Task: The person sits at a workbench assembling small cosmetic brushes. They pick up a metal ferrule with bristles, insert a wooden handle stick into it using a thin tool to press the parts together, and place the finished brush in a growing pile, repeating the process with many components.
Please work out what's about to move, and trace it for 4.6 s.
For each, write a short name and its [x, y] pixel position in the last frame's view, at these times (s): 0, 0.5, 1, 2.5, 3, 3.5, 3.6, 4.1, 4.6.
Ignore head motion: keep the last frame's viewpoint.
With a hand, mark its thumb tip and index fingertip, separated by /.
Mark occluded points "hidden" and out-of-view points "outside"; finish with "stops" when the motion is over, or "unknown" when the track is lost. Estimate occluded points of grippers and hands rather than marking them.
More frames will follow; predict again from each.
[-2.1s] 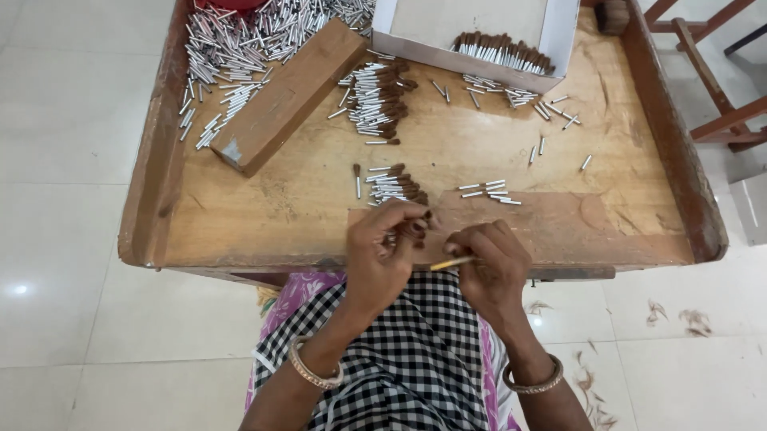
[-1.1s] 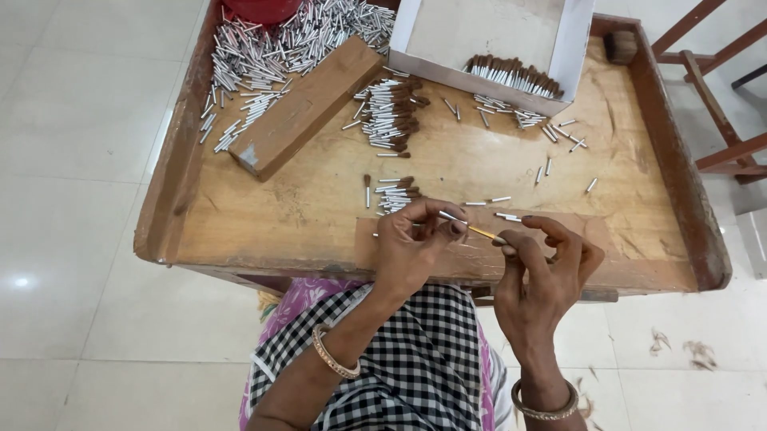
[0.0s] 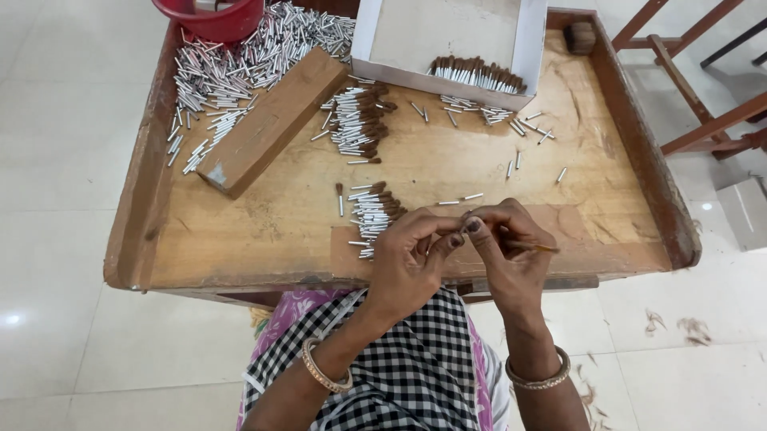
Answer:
thin stick tool with yellow tip: [523, 245] [488, 241] [460, 237] [490, 243] [551, 253] [493, 232] [483, 229] [440, 214] [464, 237]
silver ferrule with bristles: hidden hidden [443, 240] [454, 226] [477, 238] [449, 229] [452, 233] hidden hidden
silver ferrule with bristles: hidden hidden hidden hidden hidden hidden hidden [433, 229] [411, 223]
left hand: [456, 240]/[465, 223] [455, 248]/[461, 244] [408, 232]/[420, 212] [456, 230]/[458, 222] [466, 238]/[480, 228] [451, 242]/[457, 235] [452, 248]/[456, 239] [384, 226]/[396, 198] [420, 230]/[418, 221]
right hand: [472, 222]/[472, 215] [459, 246]/[459, 237] [467, 248]/[461, 232] [492, 241]/[484, 232] [485, 229]/[483, 226] [481, 245]/[470, 229] [461, 249]/[460, 241] [451, 225]/[441, 213] [477, 238]/[466, 231]

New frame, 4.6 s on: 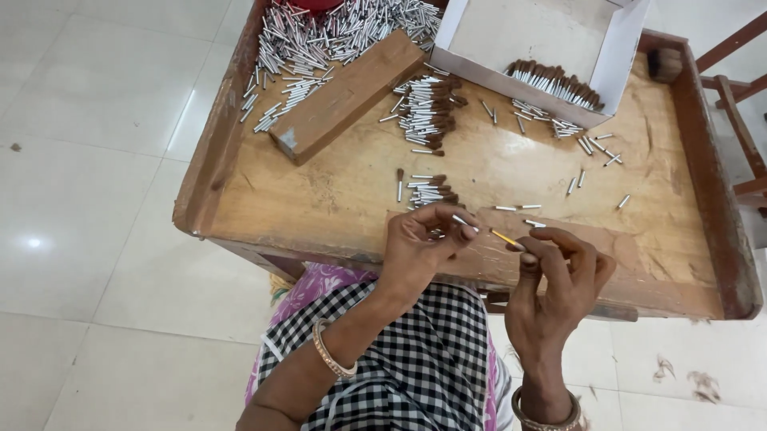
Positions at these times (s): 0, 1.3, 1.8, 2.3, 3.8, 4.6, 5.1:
thin stick tool with yellow tip: [520, 247] hidden [511, 215] [521, 253] [541, 237] [531, 247] [546, 258]
silver ferrule with bristles: [465, 224] [488, 250] hidden hidden hidden hidden hidden
silver ferrule with bristles: [505, 208] [505, 208] [490, 216] [477, 223] hidden hidden hidden
silver ferrule with bristles: [555, 227] [555, 227] [555, 227] [555, 227] [555, 227] [489, 216] [509, 229]
left hand: [473, 233]/[473, 223] [485, 264]/[493, 258] [478, 235]/[486, 213] [482, 230]/[483, 225] [437, 219]/[460, 207] [485, 223]/[489, 211] [501, 232]/[503, 223]
right hand: [532, 250]/[525, 241] [487, 263]/[492, 260] [522, 229]/[516, 216] [536, 256]/[525, 250] [541, 247]/[539, 233] [544, 251]/[534, 241] [531, 252]/[533, 242]

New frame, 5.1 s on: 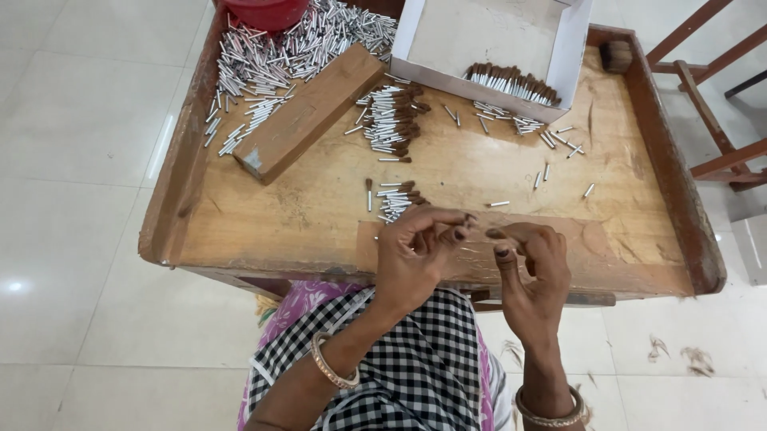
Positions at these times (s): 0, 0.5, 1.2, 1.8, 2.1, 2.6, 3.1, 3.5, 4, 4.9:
thin stick tool with yellow tip: [510, 247] [526, 258] [489, 229] [483, 252] [494, 258] [513, 269] [506, 189] [484, 238] [479, 254] [505, 265]
silver ferrule with bristles: hidden hidden [455, 230] [436, 233] [443, 227] [456, 241] hidden hidden hidden hidden
silver ferrule with bristles: [499, 204] [499, 204] [499, 204] [499, 204] [499, 204] [499, 204] [499, 204] [445, 233] [430, 236] [455, 242]
left hand: [461, 227]/[463, 217] [468, 253]/[473, 242] [445, 235]/[441, 212] [445, 238]/[443, 229] [439, 235]/[442, 226] [457, 262]/[465, 252] [389, 216]/[403, 202] [445, 242]/[451, 227] [445, 242]/[444, 236] [453, 263]/[465, 248]
right hand: [497, 242]/[497, 232] [504, 245]/[488, 233] [474, 234]/[472, 226] [496, 256]/[481, 245] [484, 247]/[480, 237] [486, 251]/[477, 241] [507, 206]/[508, 183] [481, 230]/[472, 221] [491, 257]/[476, 247] [486, 241]/[475, 239]

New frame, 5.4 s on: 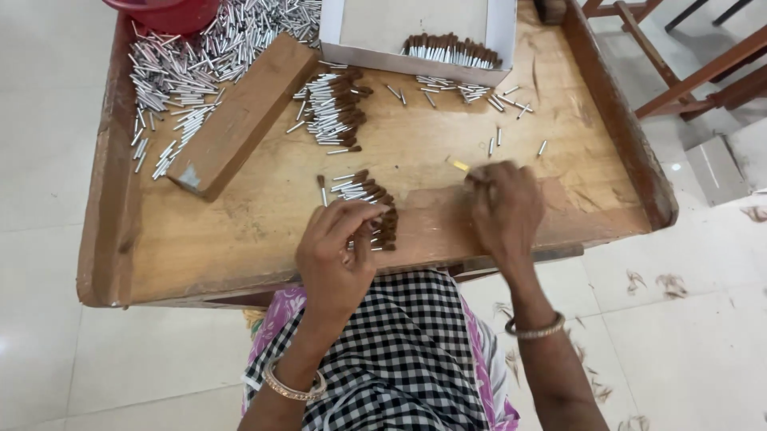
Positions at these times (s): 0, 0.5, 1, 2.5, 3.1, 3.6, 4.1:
thin stick tool with yellow tip: [473, 172] [447, 184] [455, 236] [437, 267] [458, 239] [448, 245] [477, 252]
silver ferrule with bristles: [490, 146] [431, 199] [401, 224] [402, 230] hidden hidden hidden
silver ferrule with bristles: [499, 136] [499, 136] [499, 136] [499, 136] [434, 236] [403, 232] [428, 243]
left hand: [367, 228]/[381, 207] [408, 222]/[408, 201] [414, 230]/[412, 221] [408, 246]/[412, 248] [417, 234]/[414, 229] [409, 236]/[405, 230] [421, 256]/[420, 243]
right hand: [479, 178]/[476, 179] [455, 196]/[447, 189] [468, 232]/[456, 228] [425, 243]/[430, 244] [444, 237]/[440, 226] [462, 247]/[443, 240] [435, 239]/[428, 225]

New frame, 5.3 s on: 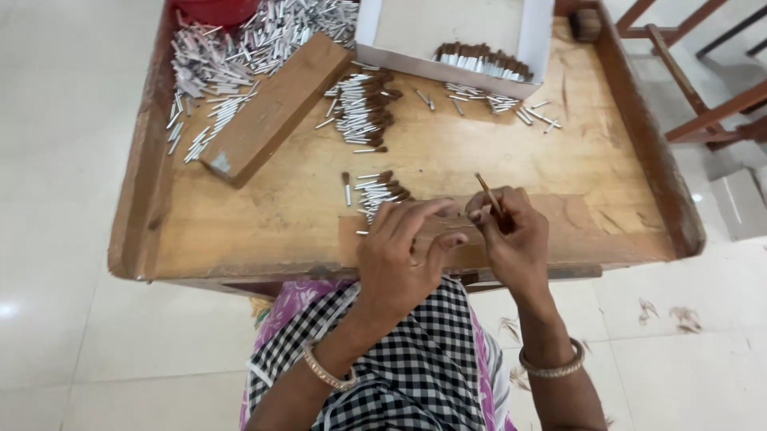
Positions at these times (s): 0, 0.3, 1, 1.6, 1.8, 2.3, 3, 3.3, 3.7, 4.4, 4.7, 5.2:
thin stick tool with yellow tip: [491, 200] hidden hidden hidden [479, 278] [521, 114] [557, 231] [509, 230] [493, 245] [553, 258] [489, 281] [495, 224]
silver ferrule with bristles: [476, 214] [435, 233] [426, 227] [452, 238] [444, 235] hidden hidden hidden hidden hidden hidden hidden
silver ferrule with bristles: hidden hidden hidden hidden hidden hidden [485, 227] [438, 221] [439, 232] [470, 246] [460, 239] hidden
silver ferrule with bristles: hidden hidden hidden hidden hidden hidden [488, 208] [488, 208] [488, 208] [488, 208] [488, 208] [482, 230]
left hand: [455, 233]/[441, 203] [439, 228]/[440, 226] [431, 235]/[435, 218] [455, 253]/[460, 246] [452, 253]/[455, 241] [394, 206]/[399, 193] [483, 230]/[480, 214] [446, 223]/[443, 218] [446, 231]/[448, 229] [459, 258]/[470, 244] [457, 251]/[466, 248] [456, 237]/[462, 221]
right hand: [477, 210]/[477, 211] [473, 242]/[481, 220] [468, 237]/[467, 233] [480, 258]/[468, 243] [455, 253]/[459, 257] [522, 117]/[519, 108] [496, 229]/[495, 222] [510, 230]/[503, 223] [499, 244]/[483, 237] [493, 236]/[481, 229] [463, 255]/[465, 254] [509, 225]/[502, 215]

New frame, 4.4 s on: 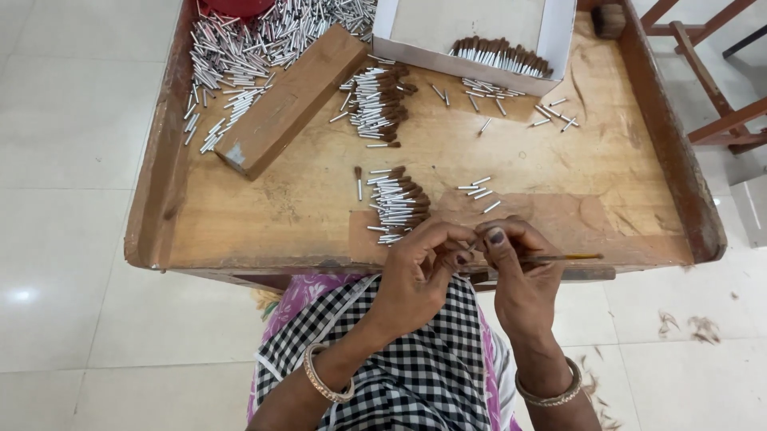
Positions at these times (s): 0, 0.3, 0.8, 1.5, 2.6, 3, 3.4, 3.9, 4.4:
thin stick tool with yellow tip: [558, 257] [494, 280] [500, 223] [495, 255] [493, 259] [483, 251] [544, 266] [476, 274] [488, 224]
silver ferrule with bristles: [491, 207] [491, 207] [486, 229] [443, 234] [439, 239] [436, 230] [462, 258] [447, 242] hidden
left hand: [463, 257]/[474, 243] [461, 251]/[471, 247] [460, 236]/[466, 220] [459, 238]/[454, 235] [456, 245]/[451, 239] [447, 242]/[452, 230] [450, 262]/[466, 250] [444, 254]/[452, 245] [459, 236]/[467, 214]
right hand: [498, 235]/[486, 229] [467, 255]/[469, 254] [514, 224]/[507, 214] [504, 255]/[492, 247] [507, 262]/[492, 250] [488, 252]/[480, 245] [482, 250]/[477, 252] [459, 257]/[461, 255] [509, 221]/[497, 209]

